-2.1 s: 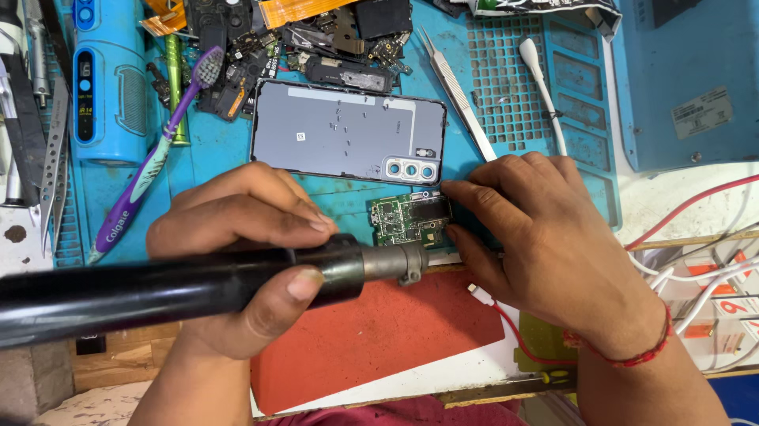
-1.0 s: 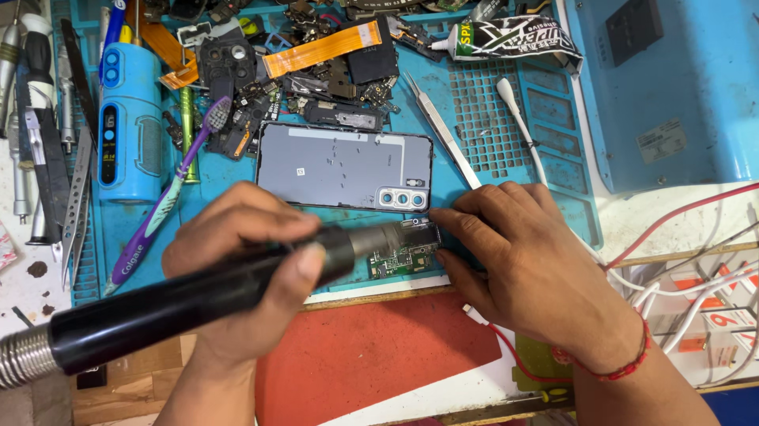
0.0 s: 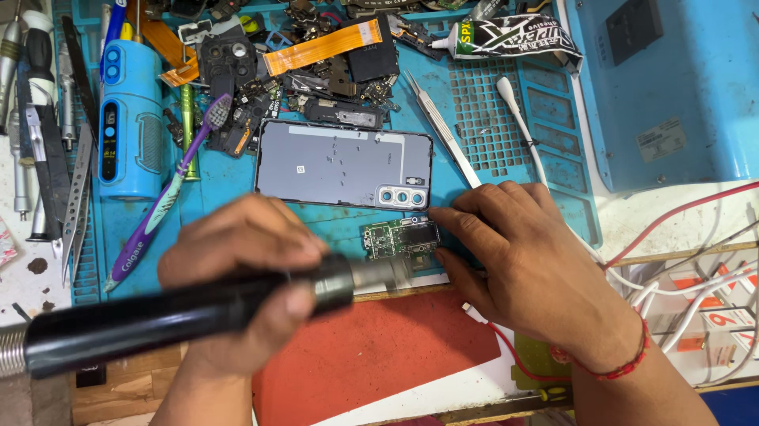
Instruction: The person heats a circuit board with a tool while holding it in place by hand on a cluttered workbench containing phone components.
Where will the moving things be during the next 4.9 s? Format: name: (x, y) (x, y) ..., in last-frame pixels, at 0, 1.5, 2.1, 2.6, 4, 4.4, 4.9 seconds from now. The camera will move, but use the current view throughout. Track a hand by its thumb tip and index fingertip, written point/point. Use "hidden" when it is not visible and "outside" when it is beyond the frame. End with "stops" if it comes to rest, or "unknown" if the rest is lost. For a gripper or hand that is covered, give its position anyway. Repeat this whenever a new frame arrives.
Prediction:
black hot air gun: (199, 311) (203, 301) (206, 314) (210, 301) (220, 291) (224, 318) (202, 315)
left hand: (306, 281)/(303, 249) (312, 266)/(304, 243) (326, 302)/(321, 265) (323, 284)/(314, 248) (328, 274)/(311, 253) (337, 285)/(324, 253) (311, 285)/(308, 252)

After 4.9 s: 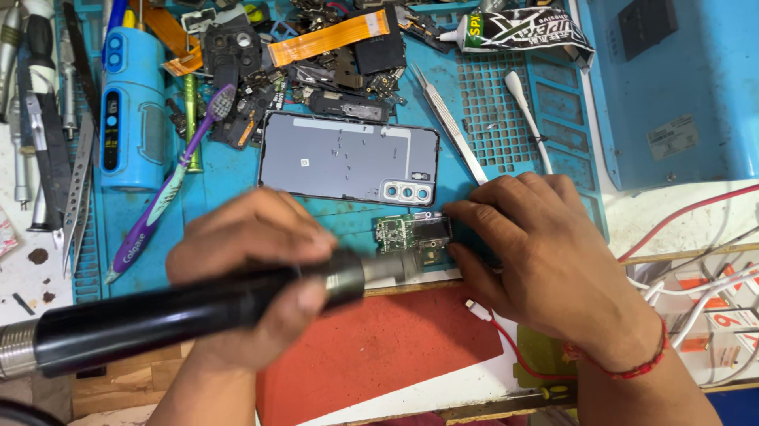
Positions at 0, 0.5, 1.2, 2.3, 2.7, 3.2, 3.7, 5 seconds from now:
black hot air gun: (208, 309) (216, 317) (209, 313) (207, 280) (227, 307) (219, 314) (216, 313) (223, 294)
left hand: (319, 279)/(315, 246) (322, 278)/(311, 251) (308, 267)/(302, 245) (314, 252)/(305, 236) (332, 260)/(314, 241) (328, 276)/(316, 247) (325, 267)/(312, 235) (335, 275)/(321, 243)
right hand: (457, 252)/(450, 208) (460, 252)/(451, 207) (453, 263)/(451, 206) (455, 266)/(452, 208) (454, 269)/(449, 207) (460, 264)/(453, 206) (463, 252)/(451, 205) (457, 254)/(444, 205)

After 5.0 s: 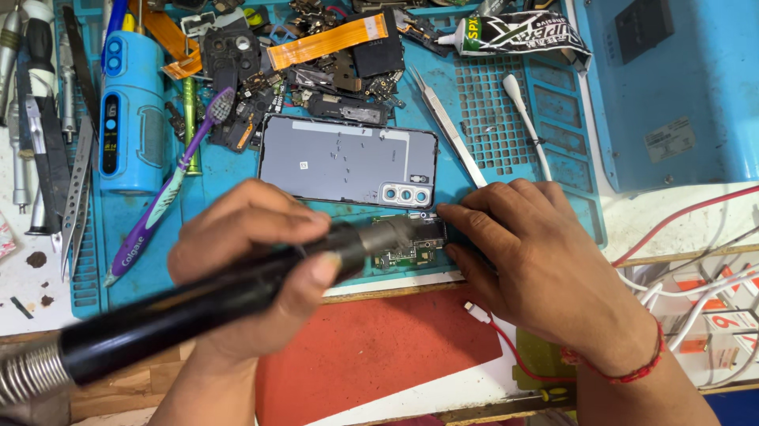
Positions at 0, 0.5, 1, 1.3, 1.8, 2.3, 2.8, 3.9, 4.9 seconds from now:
black hot air gun: (223, 297) (224, 293) (212, 289) (233, 309) (241, 307) (222, 305) (207, 290) (202, 309) (199, 296)
left hand: (335, 278)/(321, 245) (337, 268)/(320, 241) (330, 273)/(316, 238) (350, 295)/(338, 253) (350, 291)/(337, 244) (333, 281)/(322, 251) (314, 265)/(308, 245) (296, 285)/(303, 255) (305, 256)/(300, 240)
right hand: (455, 256)/(443, 207) (456, 257)/(443, 208) (456, 258)/(442, 208) (456, 259)/(441, 210) (454, 259)/(440, 212) (455, 258)/(441, 213) (443, 271)/(440, 214) (455, 262)/(446, 213) (456, 265)/(453, 209)

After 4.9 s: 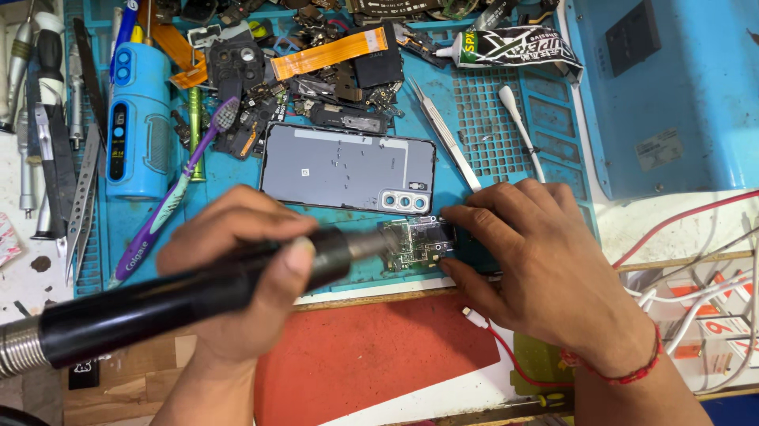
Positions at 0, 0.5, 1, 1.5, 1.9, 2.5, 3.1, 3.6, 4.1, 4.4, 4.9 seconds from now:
black hot air gun: (204, 296) (194, 294) (187, 294) (177, 289) (201, 323) (186, 322) (190, 335) (192, 322) (241, 323) (237, 311) (213, 315)
left hand: (307, 257)/(301, 242) (298, 255)/(290, 241) (293, 247)/(287, 236) (287, 247)/(281, 235) (296, 253)/(283, 238) (288, 262)/(275, 239) (294, 277)/(285, 249) (298, 272)/(290, 245) (348, 308)/(335, 266) (347, 287)/(330, 254) (326, 289)/(316, 257)

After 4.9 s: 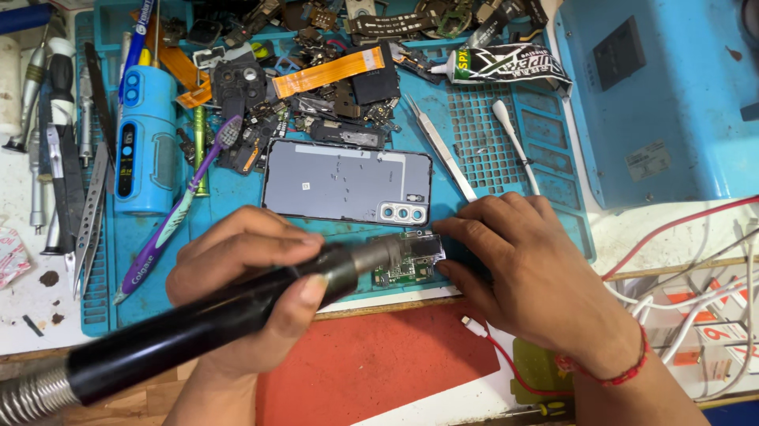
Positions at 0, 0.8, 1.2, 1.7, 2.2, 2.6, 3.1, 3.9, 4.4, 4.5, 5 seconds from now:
black hot air gun: (223, 317) (221, 306) (241, 314) (231, 310) (246, 303) (237, 318) (239, 300) (240, 320) (233, 313) (234, 300) (255, 301)
small green circuit board: (408, 259) (407, 259) (406, 260) (406, 263) (405, 263) (405, 263) (408, 260) (404, 258) (403, 248) (404, 255) (401, 245)
left hand: (330, 292)/(320, 263) (322, 280)/(315, 254) (336, 285)/(324, 254) (329, 283)/(316, 258) (342, 284)/(327, 260) (327, 284)/(315, 254) (333, 276)/(321, 251) (336, 283)/(323, 256) (335, 281)/(326, 246) (336, 271)/(323, 238) (343, 273)/(324, 244)
right hand: (447, 269)/(440, 225) (450, 270)/(439, 226) (450, 272)/(437, 226) (449, 274)/(438, 227) (447, 275)/(437, 228) (448, 275)/(439, 229) (450, 275)/(440, 228) (448, 275)/(438, 231) (450, 271)/(437, 224) (449, 264)/(435, 220) (442, 255)/(433, 216)

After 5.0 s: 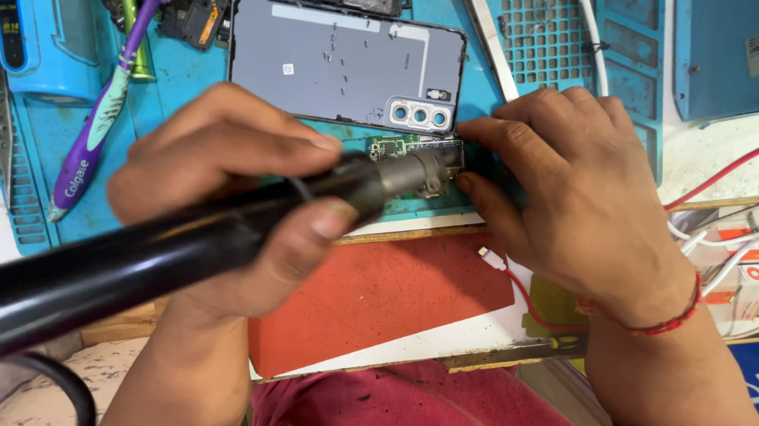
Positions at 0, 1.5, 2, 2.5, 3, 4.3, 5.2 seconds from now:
black hot air gun: (202, 245) (173, 248) (168, 249) (162, 257) (163, 259) (161, 254) (155, 281)
small green circuit board: (415, 164) (422, 182) (423, 181) (419, 177) (417, 176) (418, 173) (415, 184)
left hand: (336, 207)/(308, 160) (312, 206)/(301, 160) (316, 205)/(302, 158) (305, 215)/(301, 166) (313, 213)/(303, 163) (318, 212)/(304, 166) (309, 232)/(292, 180)
right hand: (469, 180)/(465, 125) (474, 202)/(451, 134) (471, 199)/(454, 127) (472, 196)/(464, 135) (479, 201)/(465, 135) (478, 194)/(466, 128) (478, 206)/(468, 136)

